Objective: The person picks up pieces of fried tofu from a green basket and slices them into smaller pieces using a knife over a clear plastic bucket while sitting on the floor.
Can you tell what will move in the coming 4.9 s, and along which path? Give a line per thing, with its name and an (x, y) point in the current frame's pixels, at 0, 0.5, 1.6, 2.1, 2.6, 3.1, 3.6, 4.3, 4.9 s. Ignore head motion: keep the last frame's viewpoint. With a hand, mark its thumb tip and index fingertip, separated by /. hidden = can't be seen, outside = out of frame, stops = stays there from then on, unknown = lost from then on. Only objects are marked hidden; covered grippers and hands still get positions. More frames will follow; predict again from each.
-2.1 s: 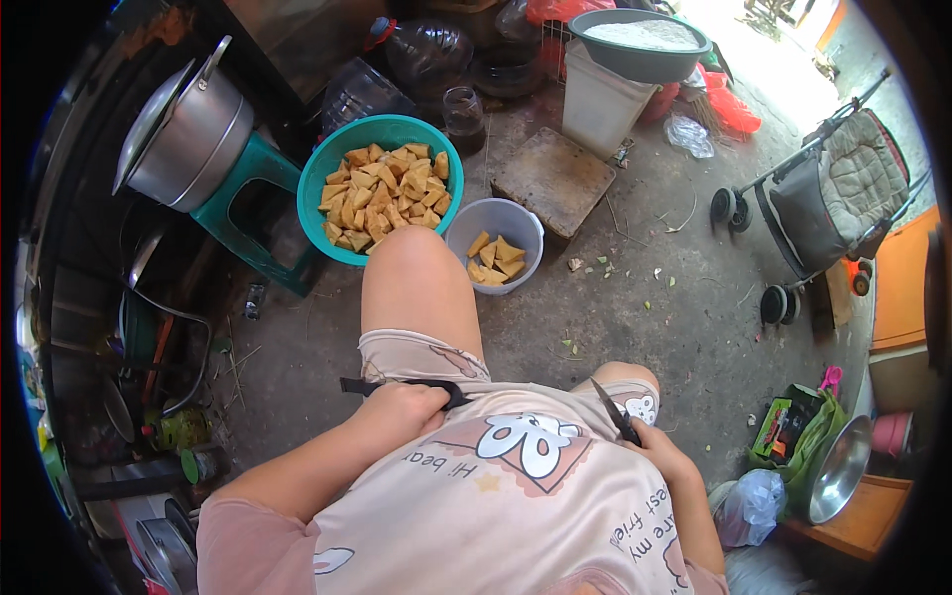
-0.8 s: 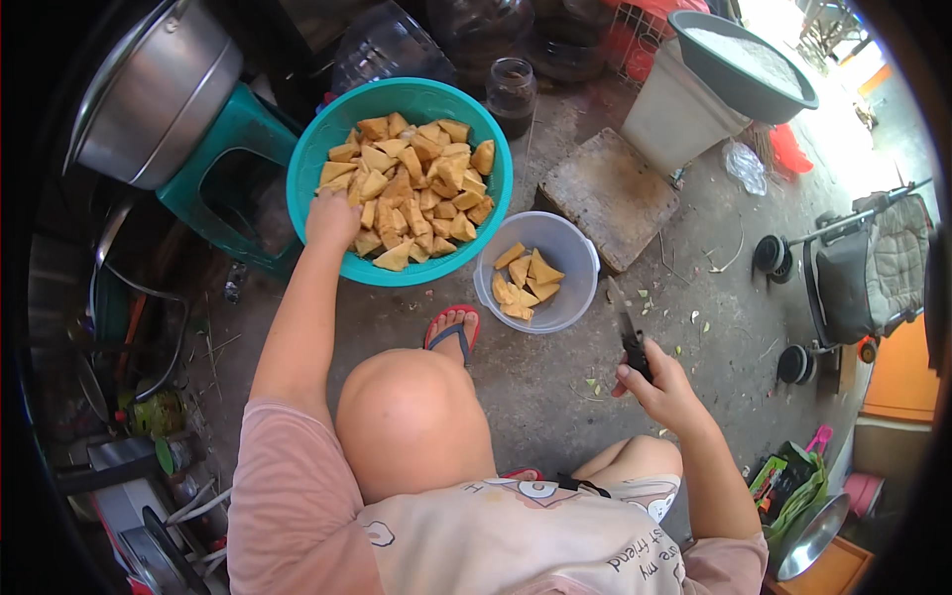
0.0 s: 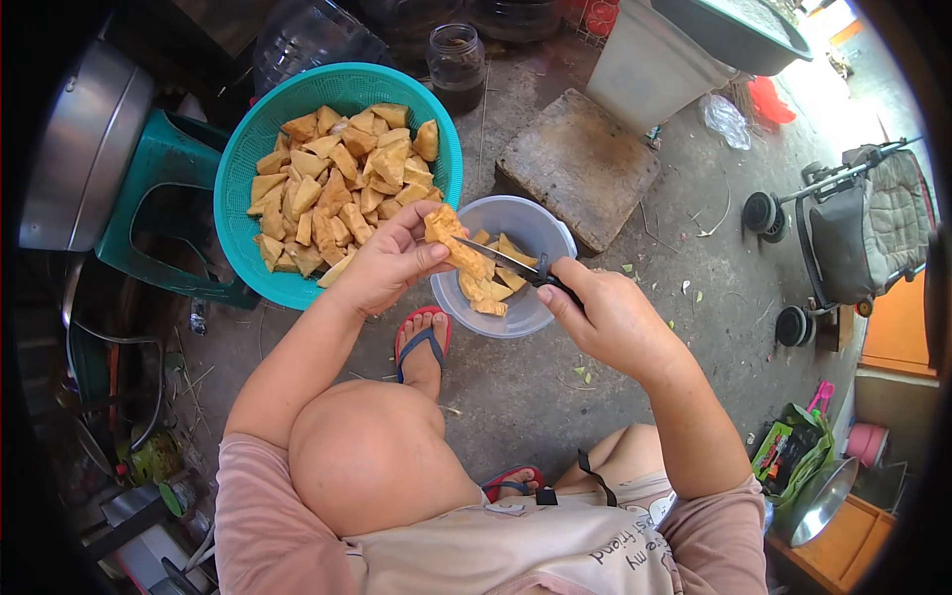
black-handled knife: (528, 272) (529, 270) (566, 296) (509, 248) (508, 261) (580, 272) (563, 275) (527, 271) (522, 286)
fried tofu piece: hidden hidden hidden (418, 214) (453, 238) (471, 251) (471, 251) hidden hidden
fried tofu piece: hidden hidden hidden hidden (343, 160) (343, 160) (317, 168) (443, 248) (457, 253)
left hand: (442, 245)/(446, 207) (461, 254)/(463, 218) (305, 190)/(294, 177) (397, 212)/(406, 179) (440, 243)/(449, 208) (413, 213)/(406, 185) (334, 187)/(316, 168) (439, 250)/(443, 209) (462, 255)/(468, 220)
right hand: (545, 294)/(560, 290) (550, 284)/(567, 283) (584, 320)/(604, 323) (526, 268)/(543, 274) (528, 274)/(549, 274) (599, 294)/(619, 301) (583, 300)/(605, 309) (547, 289)/(568, 288) (547, 301)/(568, 303)

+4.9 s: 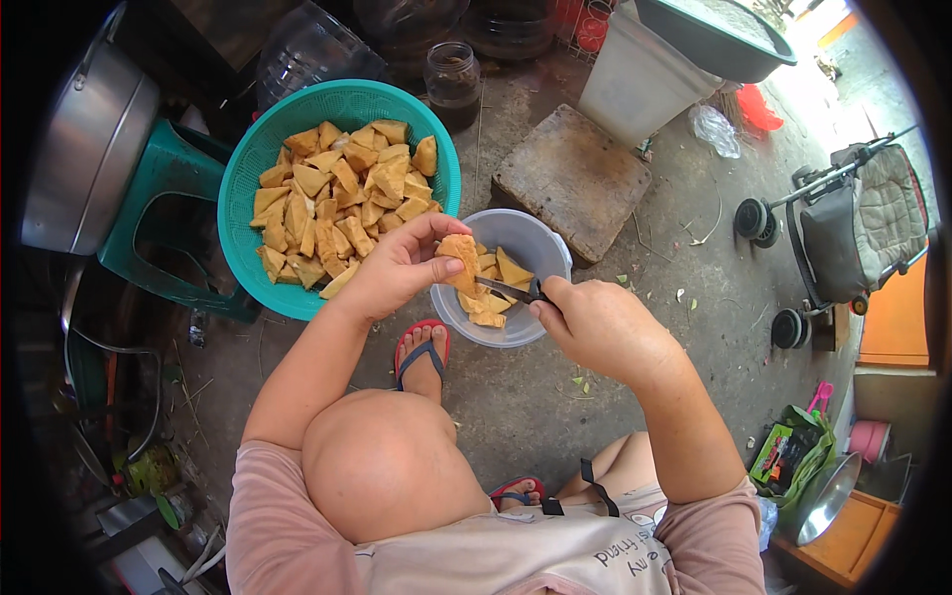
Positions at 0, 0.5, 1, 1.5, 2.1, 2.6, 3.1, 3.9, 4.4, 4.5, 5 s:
black-handled knife: (522, 295) (594, 309) (519, 251) (537, 274) (573, 271) (542, 280) (543, 294) (578, 302) (531, 272) (520, 268) (513, 272)
fried tofu piece: hidden (344, 161) (432, 217) hidden hidden hidden hidden hidden hidden hidden hidden
fried tofu piece: hidden hidden hidden hidden (340, 150) (463, 254) (476, 257) hidden hidden hidden hidden
fried tofu piece: hidden hidden hidden hidden hidden hidden hidden (276, 218) (403, 232) (428, 245) (438, 250)
left hand: (464, 265)/(469, 232) (351, 174)/(338, 159) (415, 221)/(419, 184) (376, 209)/(372, 191) (323, 143)/(334, 132) (450, 256)/(458, 226) (467, 262)/(473, 231) (284, 221)/(277, 214) (381, 235)/(392, 184) (405, 246)/(423, 196) (433, 256)/(441, 218)
right hand: (546, 308)/(566, 311) (605, 327)/(624, 332) (536, 268)/(557, 273) (556, 294)/(580, 300) (586, 297)/(607, 308) (559, 297)/(578, 299) (561, 307)/(583, 308) (594, 327)/(617, 329) (550, 294)/(573, 297) (540, 288)/(563, 291) (531, 290)/(554, 290)

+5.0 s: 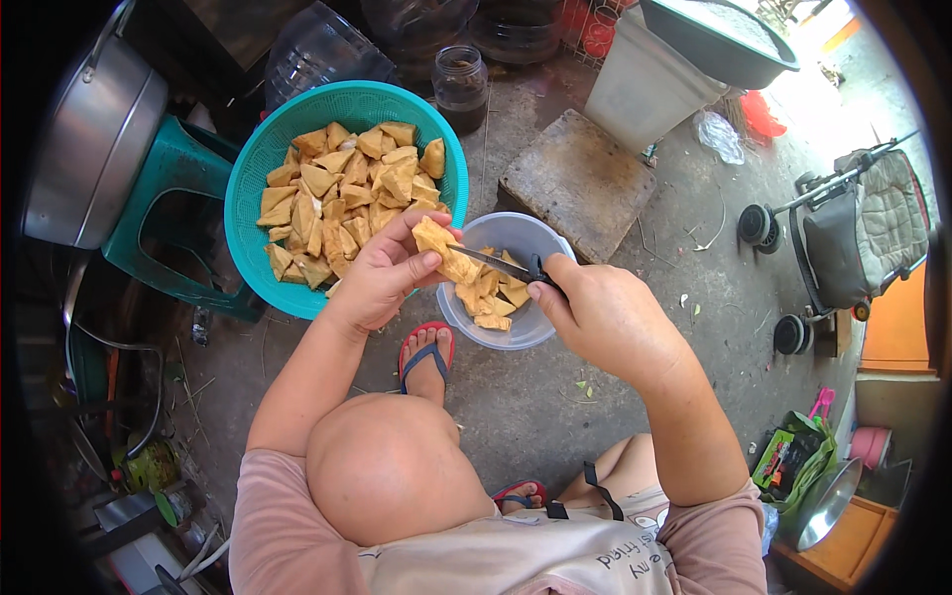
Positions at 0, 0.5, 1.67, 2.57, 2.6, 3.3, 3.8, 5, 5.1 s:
black-handled knife: (519, 272) (526, 285) (548, 299) (513, 291) (514, 290) (584, 309) (558, 287) (556, 292) (582, 294)
fried tofu piece: (445, 250) (465, 253) hidden hidden hidden hidden hidden hidden hidden
fried tofu piece: hidden hidden (331, 224) (453, 269) (453, 269) (472, 291) hidden hidden hidden
fried tofu piece: hidden hidden hidden hidden hidden hidden (348, 193) (474, 254) (475, 259)
left hand: (440, 256)/(448, 219) (467, 260)/(475, 225) (332, 235)/(323, 220) (444, 277)/(456, 238) (444, 276)/(456, 237) (383, 208)/(374, 184) (339, 188)/(337, 178) (474, 251)/(475, 226) (462, 246)/(458, 217)
right hand: (537, 290)/(560, 291) (550, 300)/(572, 300) (565, 324)/(588, 323) (533, 306)/(554, 301) (536, 306)/(558, 302) (600, 326)/(623, 329) (579, 312)/(603, 316) (573, 309)/(596, 307) (596, 316)/(618, 314)

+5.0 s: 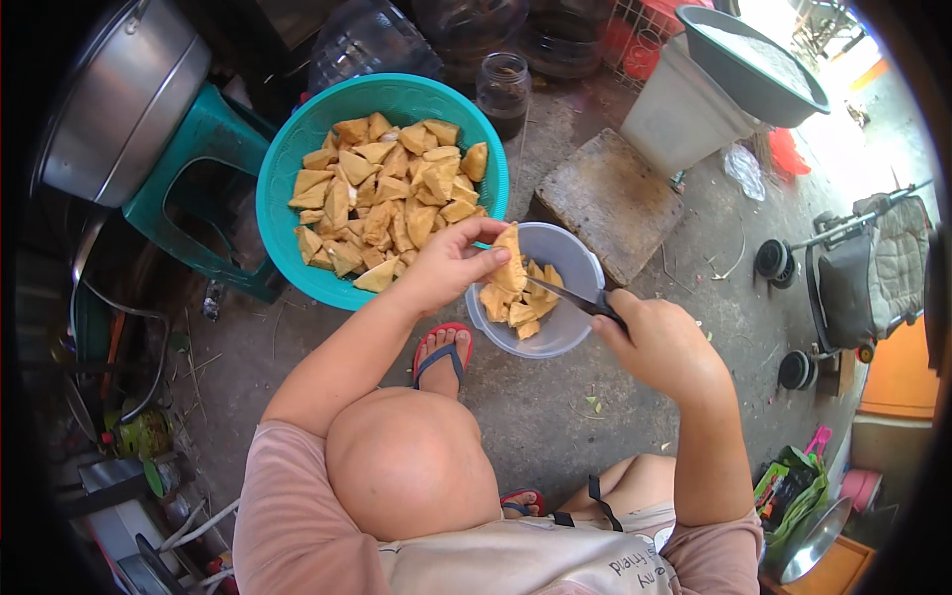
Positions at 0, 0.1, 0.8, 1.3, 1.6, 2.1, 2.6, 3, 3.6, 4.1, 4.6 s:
black-handled knife: (585, 305) (608, 310) (561, 290) (543, 274) (542, 274) (541, 286) (612, 324) (573, 287) (568, 291) (580, 301) (547, 271)
fried tofu piece: hidden hidden (424, 222) (469, 243) (468, 245) (484, 254) hidden hidden hidden hidden hidden
fried tofu piece: hidden hidden hidden hidden hidden hidden (422, 218) (465, 237) (465, 241) hidden hidden
fried tofu piece: hidden hidden hidden hidden hidden hidden hidden hidden hidden (339, 195) (461, 229)
left hand: (508, 258)/(510, 233) (496, 251)/(493, 222) (419, 213)/(432, 203) (467, 254)/(474, 218) (461, 251)/(471, 223) (482, 256)/(492, 233) (419, 229)/(412, 208) (446, 238)/(454, 213) (447, 236)/(458, 218) (348, 208)/(328, 192) (452, 231)/(457, 203)
right hand: (600, 323)/(621, 323) (620, 333)/(640, 333) (578, 320)/(597, 319) (563, 294)/(585, 296) (559, 295)/(582, 297) (563, 304)/(584, 305) (623, 340)/(641, 347) (589, 307)/(607, 316) (582, 314)/(605, 317) (592, 324)/(615, 329) (563, 295)/(580, 297)

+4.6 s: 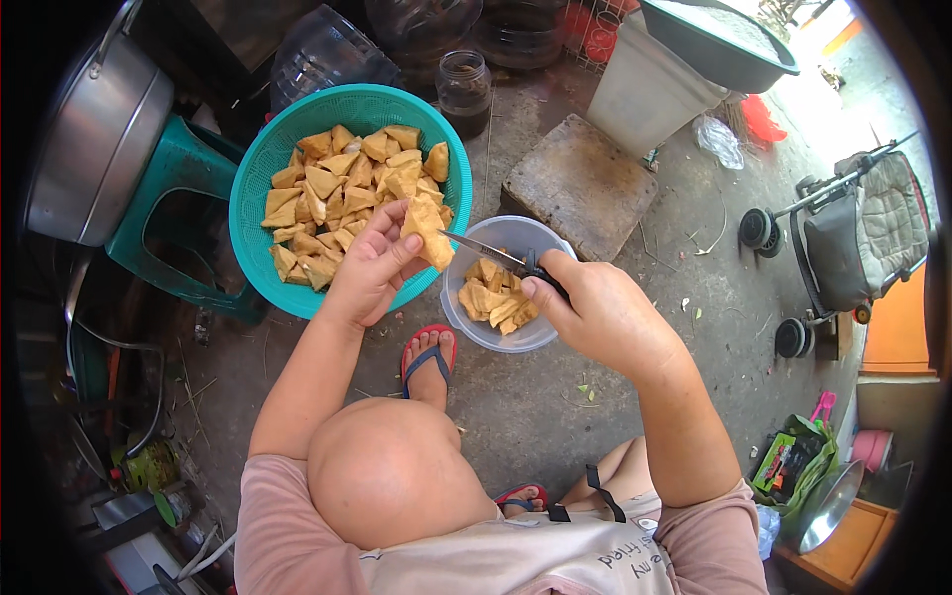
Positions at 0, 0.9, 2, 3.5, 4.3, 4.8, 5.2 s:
black-handled knife: (513, 263) (560, 283) (527, 268) (606, 299) (536, 295) (536, 302) (599, 297)
fried tofu piece: (427, 231) (461, 251) hidden hidden hidden hidden hidden
fried tofu piece: hidden hidden (423, 235) (476, 270) hidden hidden hidden
fried tofu piece: hidden (280, 214) (280, 214) (291, 206) (454, 271) (458, 270) (466, 276)
left hand: (416, 233)/(421, 205) (444, 245)/(444, 219) (414, 236)/(419, 211) (294, 219)/(284, 203) (445, 281)/(449, 236) (456, 280)/(461, 238) (423, 228)/(419, 195)
right hand: (530, 286)/(551, 286) (575, 307)/(599, 307) (545, 289)/(569, 290) (614, 321)/(637, 323) (553, 316)/(574, 311) (553, 318)/(575, 317) (611, 322)/(634, 322)

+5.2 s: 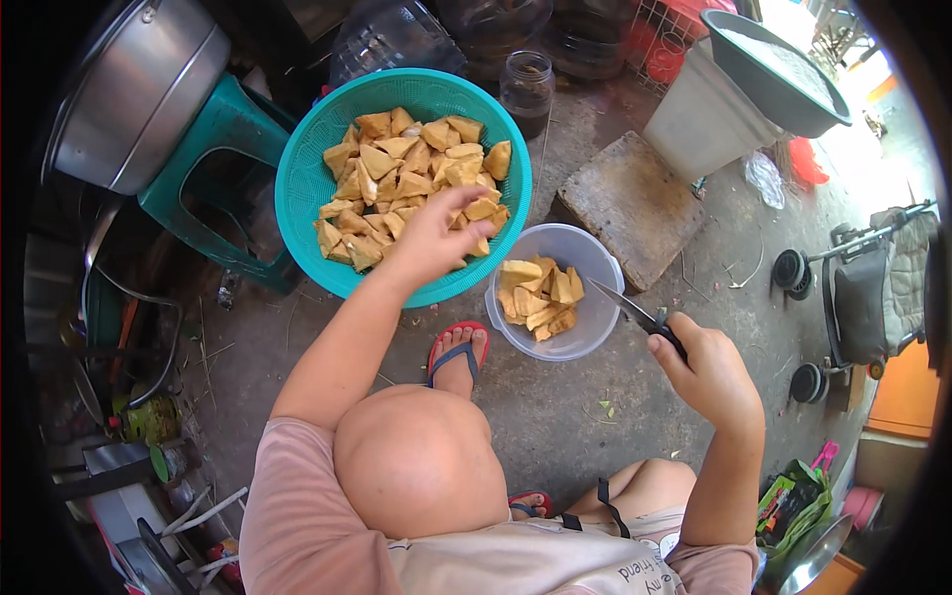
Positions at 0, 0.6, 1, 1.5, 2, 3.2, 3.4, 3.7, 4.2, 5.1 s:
black-handled knife: (641, 317) (627, 320) (575, 282) (578, 280) (579, 290) (609, 292) (584, 273) (583, 278) (583, 292) (624, 322)
fried tofu piece: hidden (342, 175) (478, 227) (504, 242) (516, 249) hidden hidden hidden hidden hidden
fried tofu piece: hidden hidden hidden hidden hidden (438, 199) (490, 230) (503, 243) (512, 248) hidden
left hand: (472, 225)/(471, 192) (350, 179)/(339, 167) (453, 217)/(462, 201) (492, 251)/(503, 217) (502, 256)/(508, 222) (429, 203)/(428, 183) (480, 229)/(485, 203) (496, 248)/(503, 217) (505, 252)/(509, 223) (343, 206)/(335, 187)
right hand: (650, 343)/(671, 346) (635, 346)/(658, 350) (592, 305)/(606, 313) (597, 304)/(612, 310) (600, 310)/(616, 312) (619, 315)/(636, 322) (600, 297)/(620, 302) (600, 301)/(621, 308) (603, 312)/(619, 312) (637, 345)/(657, 349)

